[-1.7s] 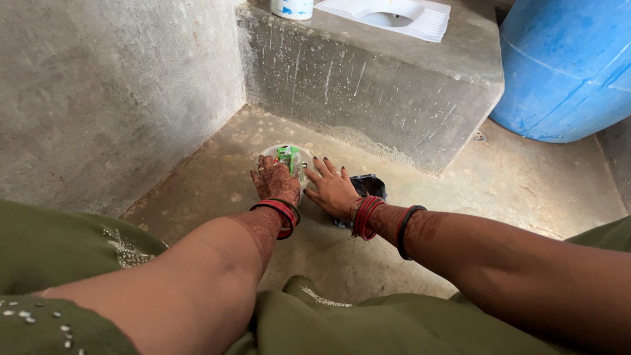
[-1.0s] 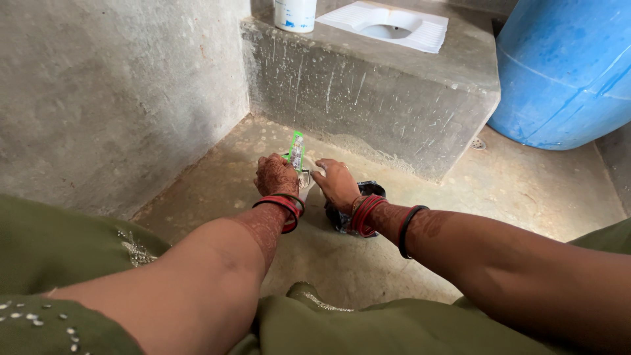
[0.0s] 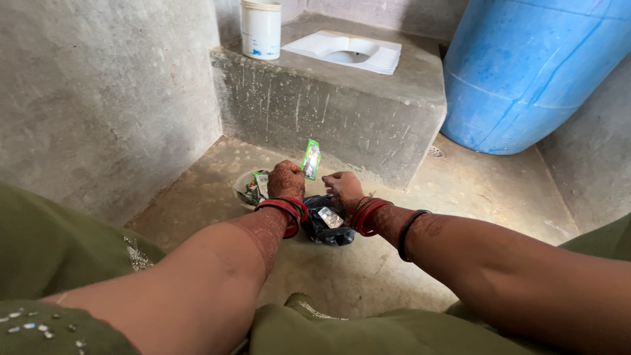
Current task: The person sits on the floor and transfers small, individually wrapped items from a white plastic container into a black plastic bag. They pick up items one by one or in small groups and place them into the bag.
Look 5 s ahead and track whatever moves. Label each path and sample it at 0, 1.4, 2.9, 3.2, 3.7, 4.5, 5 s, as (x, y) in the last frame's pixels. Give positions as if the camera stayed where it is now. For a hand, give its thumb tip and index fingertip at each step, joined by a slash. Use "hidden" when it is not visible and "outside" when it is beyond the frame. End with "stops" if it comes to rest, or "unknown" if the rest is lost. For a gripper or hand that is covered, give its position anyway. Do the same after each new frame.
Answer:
green sachet: (312, 159) (335, 187) hidden hidden (335, 218) (352, 195) (354, 203)
black plastic bag: (329, 220) (329, 220) (338, 210) (334, 212) (333, 209) (350, 189) (352, 195)
left hand: (301, 170)/(299, 171) (322, 194)/(324, 197) (313, 205)/(308, 202) (312, 212)/(306, 213) (320, 216)/(315, 219) (338, 201)/(339, 196) (339, 202)/(342, 189)
right hand: (325, 178)/(326, 182) (350, 198)/(345, 201) (354, 201)/(355, 203) (344, 214)/(349, 210) (344, 217)/(354, 222) (370, 201)/(371, 198) (362, 216)/(363, 201)

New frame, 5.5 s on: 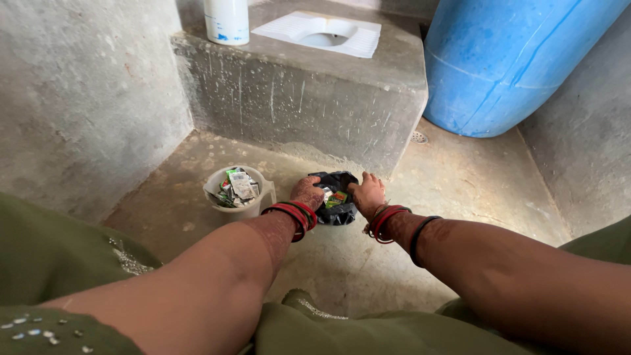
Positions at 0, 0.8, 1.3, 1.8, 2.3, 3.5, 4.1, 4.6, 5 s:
white printed sachet: (242, 184) (242, 184) (242, 184) (242, 184) hidden hidden (255, 181) (265, 176) (275, 172)
left hand: (316, 193)/(318, 178) (296, 194)/(292, 169) (278, 192)/(271, 169) (252, 188)/(240, 177) (248, 186)/(247, 180) (253, 187)/(251, 189) (242, 178)/(247, 176) (255, 180)/(260, 174) (265, 175)/(271, 172)
right hand: (348, 185)/(364, 171) (316, 190)/(319, 158) (289, 191)/(291, 157) (263, 201)/(262, 169) (268, 205)/(269, 169) (267, 216)/(263, 186) (270, 185)/(272, 185) (282, 179)/(281, 183) (295, 178)/(288, 184)

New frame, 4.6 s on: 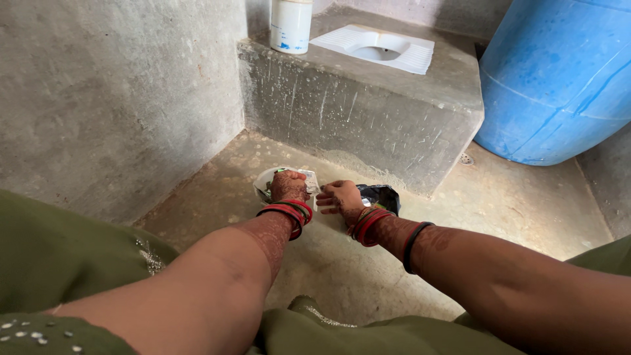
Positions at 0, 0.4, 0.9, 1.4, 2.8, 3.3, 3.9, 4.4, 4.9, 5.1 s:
white printed sachet: (310, 181) (319, 179) (332, 179) (347, 178) (380, 186) (380, 192) hidden hidden hidden hidden
left hand: (300, 184)/(305, 179) (310, 181)/(316, 179) (326, 182)/(328, 179) (339, 180)/(341, 181) (364, 193)/(372, 189) (370, 203)/(373, 194) (376, 216)/(374, 211) (377, 214)/(373, 198) (380, 211)/(372, 177) (378, 210)/(372, 166)
right hand: (325, 187)/(322, 190) (338, 187)/(329, 192) (349, 189)/(341, 192) (369, 186)/(354, 191) (391, 197)/(383, 199) (391, 199)/(383, 202) (392, 199)/(382, 202) (383, 217)/(381, 205) (380, 202)/(396, 174) (382, 194)/(405, 157)

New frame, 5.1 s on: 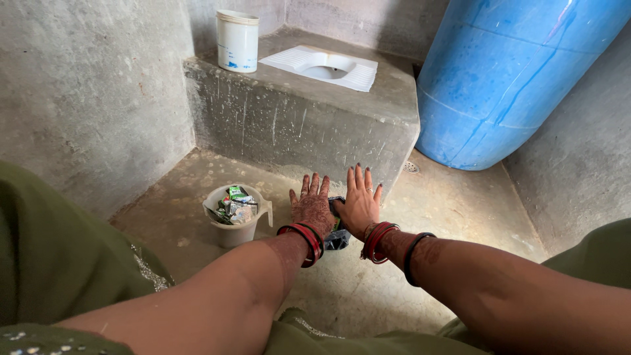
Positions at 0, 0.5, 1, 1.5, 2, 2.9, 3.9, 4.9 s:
left hand: (332, 218)/(325, 177) (327, 211)/(321, 165) (296, 201)/(290, 162) (268, 197)/(263, 161) (249, 207)/(233, 171) (245, 217)/(240, 211) (248, 216)/(235, 208) (244, 212)/(233, 206)
right hand: (336, 202)/(354, 167) (326, 196)/(346, 159) (298, 190)/(314, 152) (277, 193)/(294, 154) (264, 202)/(276, 166) (258, 222)/(262, 189) (265, 224)/(268, 192) (265, 225)/(270, 193)

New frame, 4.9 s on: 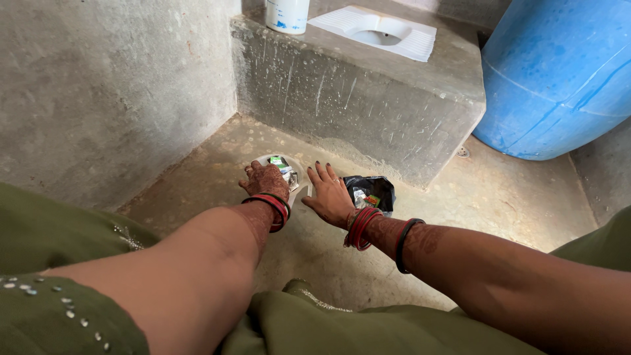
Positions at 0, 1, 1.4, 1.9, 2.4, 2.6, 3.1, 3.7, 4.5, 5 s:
silver foil sachet: hidden (300, 163) (313, 163) (323, 162) (341, 166) (347, 168) (354, 174) (359, 180) (370, 180) (369, 192)
left hand: (283, 185)/(272, 178) (293, 165)/(289, 164) (300, 166)/(300, 168) (311, 163)/(309, 167) (331, 171)/(330, 172) (338, 172)/(337, 174) (345, 176)/(344, 179) (350, 185)/(350, 184) (357, 179)/(356, 180) (358, 179)/(357, 180)
right hand: (304, 201)/(311, 168) (316, 170)/(316, 175) (320, 171)/(317, 174) (335, 173)/(325, 177) (349, 177)/(343, 180) (355, 178)/(348, 181) (367, 183)/(356, 187) (370, 191)/(361, 194) (385, 182)/(375, 187) (384, 181)/(381, 186)

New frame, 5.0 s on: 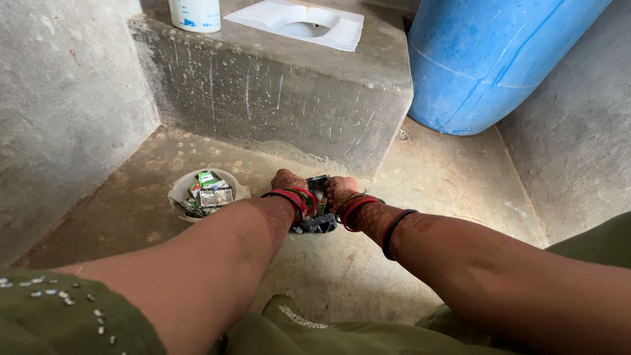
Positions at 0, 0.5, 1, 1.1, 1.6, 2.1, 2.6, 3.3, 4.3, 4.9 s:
silver foil sachet: (316, 197) (317, 210) (317, 210) (317, 210) (317, 210) (317, 210) hidden hidden hidden hidden
left hand: (302, 185)/(301, 187) (301, 185)/(300, 188) (311, 185)/(313, 185) (311, 185)/(313, 183) (307, 174)/(304, 167) (280, 178)/(277, 152) (262, 189)/(242, 149) (231, 200)/(206, 162) (226, 204)/(190, 170) (217, 204)/(202, 187)
right hand: (331, 182)/(329, 187) (339, 215)/(333, 196) (317, 185)/(318, 185) (316, 182)/(320, 175) (316, 166)/(328, 146) (295, 170)/(308, 137) (276, 178)/(289, 139) (253, 185)/(266, 146) (238, 200)/(244, 158) (233, 210)/(239, 169)

